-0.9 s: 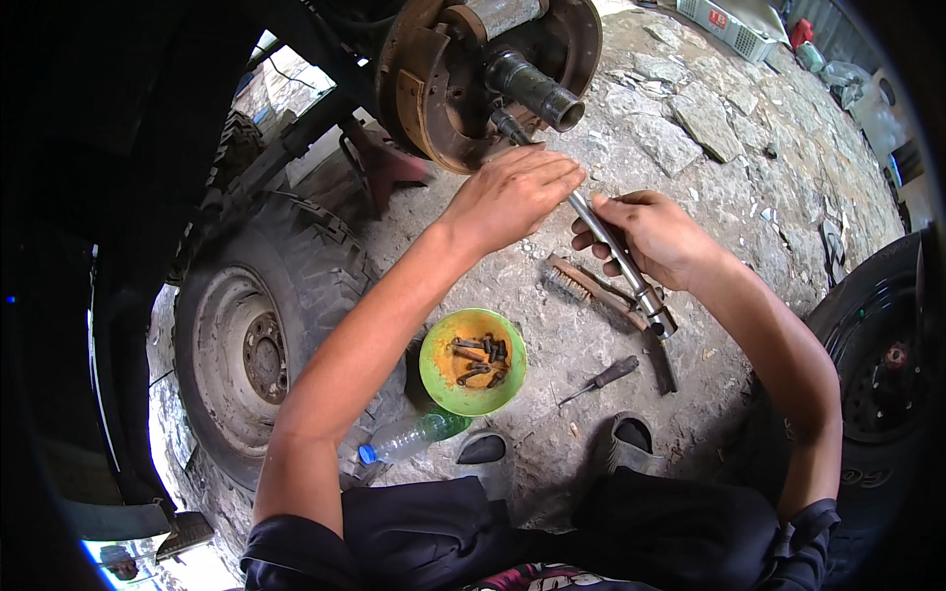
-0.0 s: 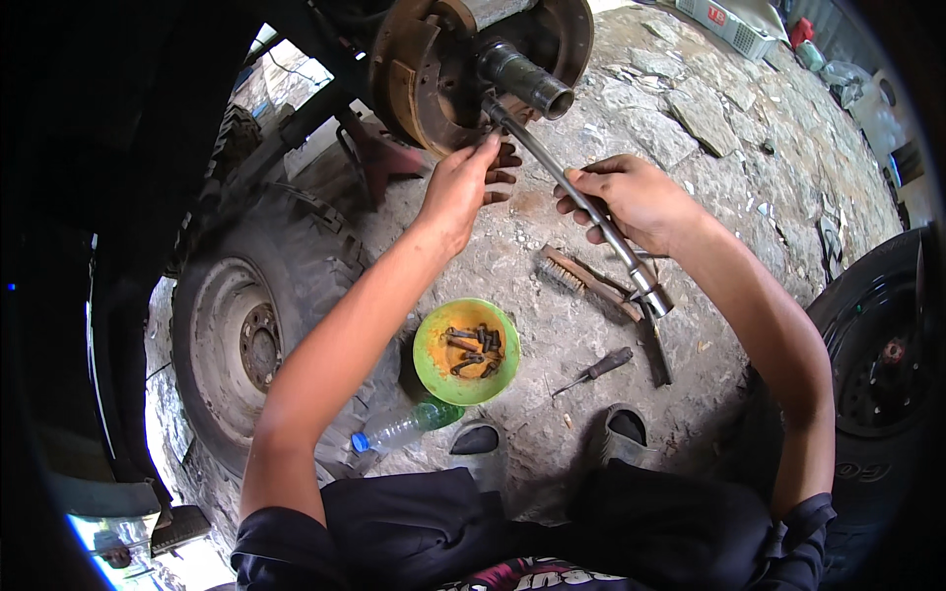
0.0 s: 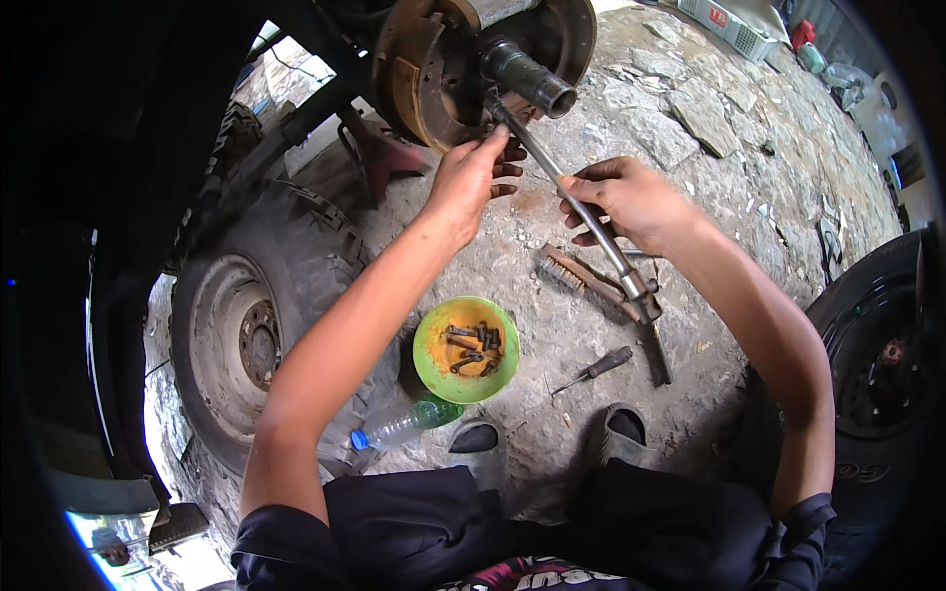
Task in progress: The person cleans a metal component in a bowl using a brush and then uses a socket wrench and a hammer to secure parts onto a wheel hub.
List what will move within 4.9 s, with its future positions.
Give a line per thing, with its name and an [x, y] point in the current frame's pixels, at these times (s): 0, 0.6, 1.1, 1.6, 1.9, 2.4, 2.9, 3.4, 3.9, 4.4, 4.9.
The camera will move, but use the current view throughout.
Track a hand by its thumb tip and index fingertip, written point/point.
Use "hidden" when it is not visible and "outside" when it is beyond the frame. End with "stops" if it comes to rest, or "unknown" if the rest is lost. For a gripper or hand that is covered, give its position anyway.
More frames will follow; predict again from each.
long chrome socket wrench: [573, 198] [545, 196] [530, 196] [514, 169] [501, 165] [525, 164] [508, 167] [522, 172] [537, 175] [599, 254] [552, 319]
left hand: [505, 134]/[519, 149] [522, 137]/[529, 145] [525, 134]/[536, 141] [528, 135]/[539, 144] [537, 136]/[534, 142] [539, 141]/[536, 140] [534, 135]/[541, 140] [529, 133]/[537, 131] [549, 137]/[554, 141] [523, 197]/[523, 202] [481, 190]/[483, 200]
right hand: [559, 178]/[567, 195] [565, 179]/[570, 190] [554, 181]/[561, 188] [558, 187]/[566, 194] [549, 179]/[553, 191] [556, 186]/[559, 190] [549, 192]/[556, 195] [555, 183]/[567, 194] [558, 191]/[578, 186] [586, 257]/[603, 251] [532, 190]/[541, 191]

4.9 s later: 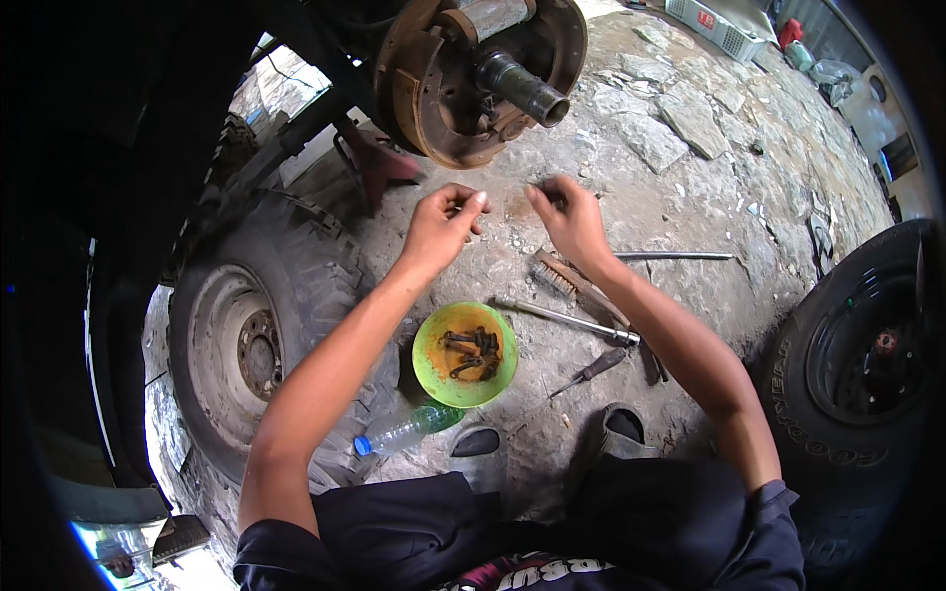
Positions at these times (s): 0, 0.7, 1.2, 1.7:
dark steel bolt: [486, 103] [502, 110] [527, 169] [511, 303]
left hand: [482, 196]/[484, 206] [477, 184]/[480, 187] [474, 209]/[474, 204] [467, 285]/[463, 275]
right hand: [532, 195]/[540, 196] [501, 113]/[507, 111] [542, 181]/[530, 183] [513, 315]/[518, 312]

